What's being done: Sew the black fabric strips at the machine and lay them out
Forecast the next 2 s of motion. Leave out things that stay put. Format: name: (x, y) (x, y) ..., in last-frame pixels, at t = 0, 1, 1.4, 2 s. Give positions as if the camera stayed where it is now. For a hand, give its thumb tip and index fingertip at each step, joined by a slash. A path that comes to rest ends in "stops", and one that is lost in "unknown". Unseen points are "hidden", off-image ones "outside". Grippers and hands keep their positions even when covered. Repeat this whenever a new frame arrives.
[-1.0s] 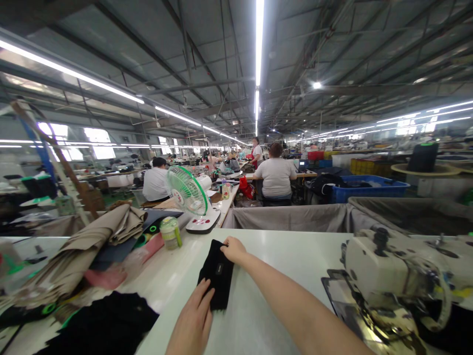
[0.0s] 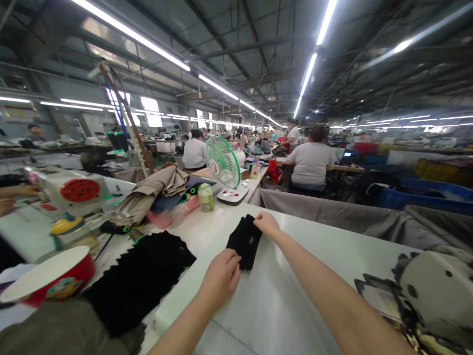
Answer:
stack of black labeled fabric strips: (245, 242) (233, 239) stops
left hand: (236, 266)/(243, 261) (253, 252)/(249, 231) (251, 249)/(248, 232) (369, 352)/(365, 318)

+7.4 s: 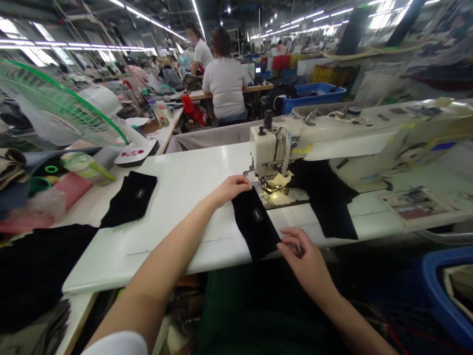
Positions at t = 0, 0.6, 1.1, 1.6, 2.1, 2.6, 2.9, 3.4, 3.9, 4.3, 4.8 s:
black fabric strip with label: (254, 222) (260, 220) (260, 218) (260, 218) (259, 218) (262, 217) (259, 207) (257, 199) (253, 186) (250, 179) (245, 171)
left hand: (251, 188)/(251, 190) (261, 192)/(263, 193) (262, 191)/(264, 191) (261, 190)/(264, 189) (261, 191)/(264, 190) (259, 202)/(267, 196) (271, 248)/(280, 241) (270, 237)/(276, 230) (266, 216)/(272, 212) (263, 204)/(269, 201) (260, 193)/(264, 190)
right hand: (280, 243)/(280, 234) (289, 245)/(274, 239) (289, 241)/(278, 239) (289, 241)/(277, 238) (287, 240)/(277, 239) (293, 246)/(277, 237) (297, 249)/(278, 238) (289, 237)/(273, 227) (279, 216)/(269, 211) (294, 209)/(282, 201) (304, 201)/(295, 188)

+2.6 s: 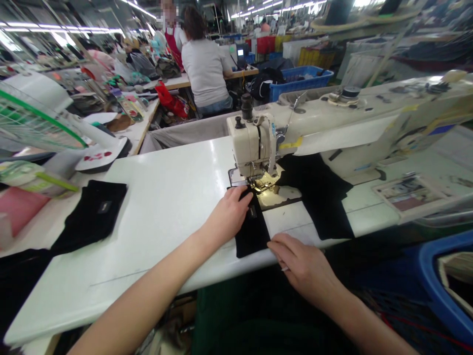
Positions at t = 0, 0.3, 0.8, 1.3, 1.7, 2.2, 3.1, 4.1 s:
black fabric strip with label: (251, 225) (246, 214) (244, 205) (239, 189) (235, 180) (229, 171) (210, 173) (183, 189)
black fabric strip with label: (326, 204) (326, 204) (326, 204) (326, 204) (326, 204) (326, 204) (295, 223) (242, 231)
left hand: (247, 206)/(256, 199) (262, 263)/(271, 251) (260, 249)/(267, 239) (254, 224)/(262, 218) (251, 209)/(257, 204) (247, 196)/(252, 192) (224, 199)/(228, 190) (235, 192)/(234, 192)
right hand: (287, 255)/(269, 247) (291, 259)/(270, 247) (282, 244)/(264, 234) (270, 221)/(259, 215) (286, 212)/(273, 203) (296, 202)/(286, 187) (308, 203)/(314, 209) (278, 250)/(276, 248)

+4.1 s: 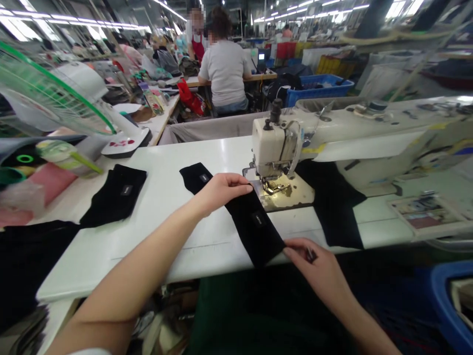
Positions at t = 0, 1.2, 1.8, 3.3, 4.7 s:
black fabric strip with label: (254, 226) (262, 225) (263, 220) (263, 206) (257, 179)
left hand: (253, 188)/(251, 188) (260, 191)/(260, 191) (261, 190)/(260, 190) (270, 243)/(278, 242) (264, 211)/(270, 207)
right hand: (288, 248)/(286, 246) (292, 251)/(277, 247) (291, 248)/(279, 244) (303, 258)/(279, 244) (300, 221)/(289, 208)

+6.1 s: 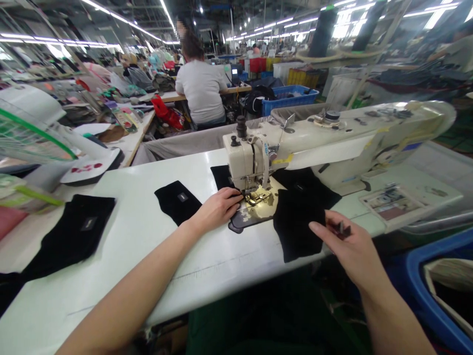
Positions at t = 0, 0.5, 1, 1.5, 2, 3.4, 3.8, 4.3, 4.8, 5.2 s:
black fabric strip with label: (222, 179) (194, 196) (195, 201) stops
black fabric strip with label: (299, 223) (279, 247) (262, 270) (241, 244) (241, 244) (243, 237) (244, 237) (244, 235) (242, 225) (239, 216)
left hand: (240, 205)/(247, 200) (211, 221)/(217, 217) (253, 247)/(249, 238) (232, 209)/(229, 210) (240, 200)/(237, 202) (243, 205)/(246, 202) (243, 205)/(246, 202) (240, 208)/(245, 202) (256, 274)/(265, 264) (256, 257)/(261, 250)
right hand: (311, 223)/(312, 224) (289, 242)/(289, 249) (284, 263)/(277, 279) (279, 258)/(274, 254) (271, 266)/(266, 261) (273, 261)/(265, 264) (273, 262)/(265, 263) (276, 265)/(265, 264) (284, 269)/(264, 261) (277, 254)/(261, 248)

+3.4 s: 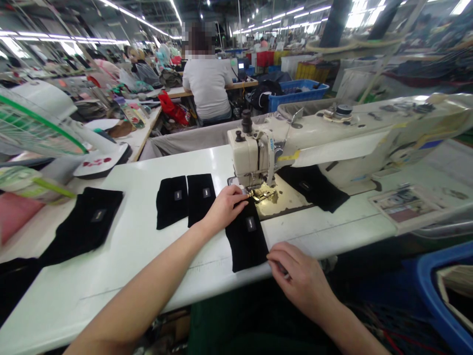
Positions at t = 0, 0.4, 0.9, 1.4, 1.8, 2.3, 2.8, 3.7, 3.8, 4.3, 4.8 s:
black fabric strip with label: (246, 234) (247, 234) (247, 232) (245, 222) (243, 212) (239, 199) (233, 186) (228, 176) (227, 176) (225, 184) (222, 209)
left hand: (247, 202)/(250, 198) (247, 202)/(250, 199) (244, 204)/(249, 199) (258, 270)/(268, 261) (259, 254)/(264, 248) (255, 233)/(259, 228) (249, 216)/(254, 212) (245, 201)/(249, 199) (245, 201)/(250, 199) (236, 206)/(244, 202) (229, 241)/(233, 241)
right hand: (276, 259)/(268, 261) (275, 259)/(267, 261) (279, 263)/(267, 261) (287, 267)/(266, 258) (280, 252)/(264, 245) (269, 230)/(258, 225) (271, 230)/(260, 224) (282, 241)/(267, 233) (282, 241)/(267, 234) (282, 241)/(267, 234) (268, 237)/(256, 233)

